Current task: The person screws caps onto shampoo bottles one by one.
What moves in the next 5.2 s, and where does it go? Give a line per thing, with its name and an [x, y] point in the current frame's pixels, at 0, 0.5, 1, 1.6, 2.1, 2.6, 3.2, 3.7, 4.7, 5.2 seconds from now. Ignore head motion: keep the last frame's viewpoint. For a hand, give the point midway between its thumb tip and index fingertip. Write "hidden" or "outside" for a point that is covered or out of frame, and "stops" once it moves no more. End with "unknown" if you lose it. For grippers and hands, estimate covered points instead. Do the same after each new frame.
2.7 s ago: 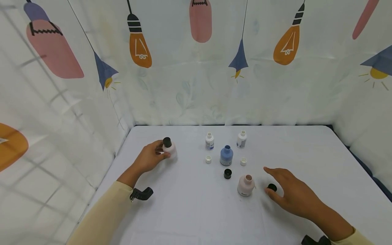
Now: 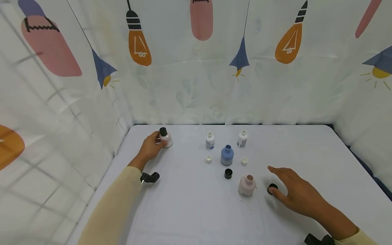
left hand: [157, 137] [154, 136] [145, 138] [179, 151] [205, 169] [215, 175] [223, 182] [232, 187] [243, 186] [244, 186]

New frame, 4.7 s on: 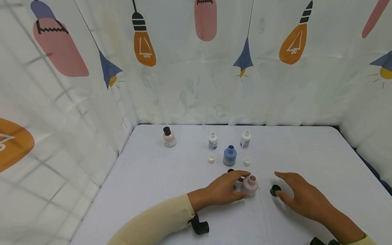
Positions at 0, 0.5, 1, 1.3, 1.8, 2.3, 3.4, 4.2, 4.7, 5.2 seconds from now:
pink shampoo bottle: [250, 186] [250, 186] [249, 187] [245, 188] [234, 190] stops
black bottle cap: [275, 190] [275, 190] [275, 190] [275, 190] [275, 190] [275, 190] [276, 186] [275, 184] [272, 182] [269, 181]
left hand: [245, 186] [246, 186] [245, 188] [241, 189] [230, 190] [228, 192] stops

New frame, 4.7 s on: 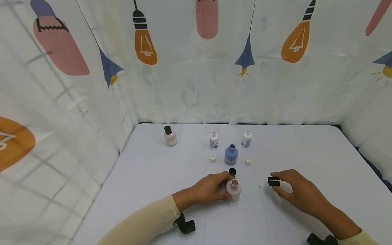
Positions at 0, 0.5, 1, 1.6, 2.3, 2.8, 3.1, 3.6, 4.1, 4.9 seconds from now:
black bottle cap: [274, 182] [271, 180] [267, 179] [263, 177] [254, 178] [249, 178] [246, 178] [241, 178] [237, 180] [234, 182]
right hand: [270, 184] [270, 185] [264, 183] [258, 180] [252, 182] [247, 181] [243, 182] [238, 183] [234, 184] [231, 188]

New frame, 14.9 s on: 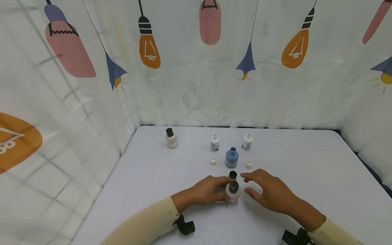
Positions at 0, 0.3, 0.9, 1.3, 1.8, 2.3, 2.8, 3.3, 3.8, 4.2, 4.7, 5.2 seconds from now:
pink shampoo bottle: [233, 193] [228, 190] [218, 185] [210, 177] [202, 171] [194, 166] [186, 161] [181, 158] [177, 156] [174, 154] [171, 154] [167, 151]
black bottle cap: [233, 186] [229, 183] [218, 176] [209, 168] [201, 163] [193, 158] [185, 154] [179, 151] [174, 148] [171, 147] [168, 145] [165, 144]
left hand: [228, 194] [224, 191] [213, 184] [205, 177] [197, 172] [189, 167] [181, 162] [175, 159] [170, 157] [167, 155] [163, 153] [160, 152]
right hand: [239, 186] [242, 186] [245, 185] [248, 186] stops

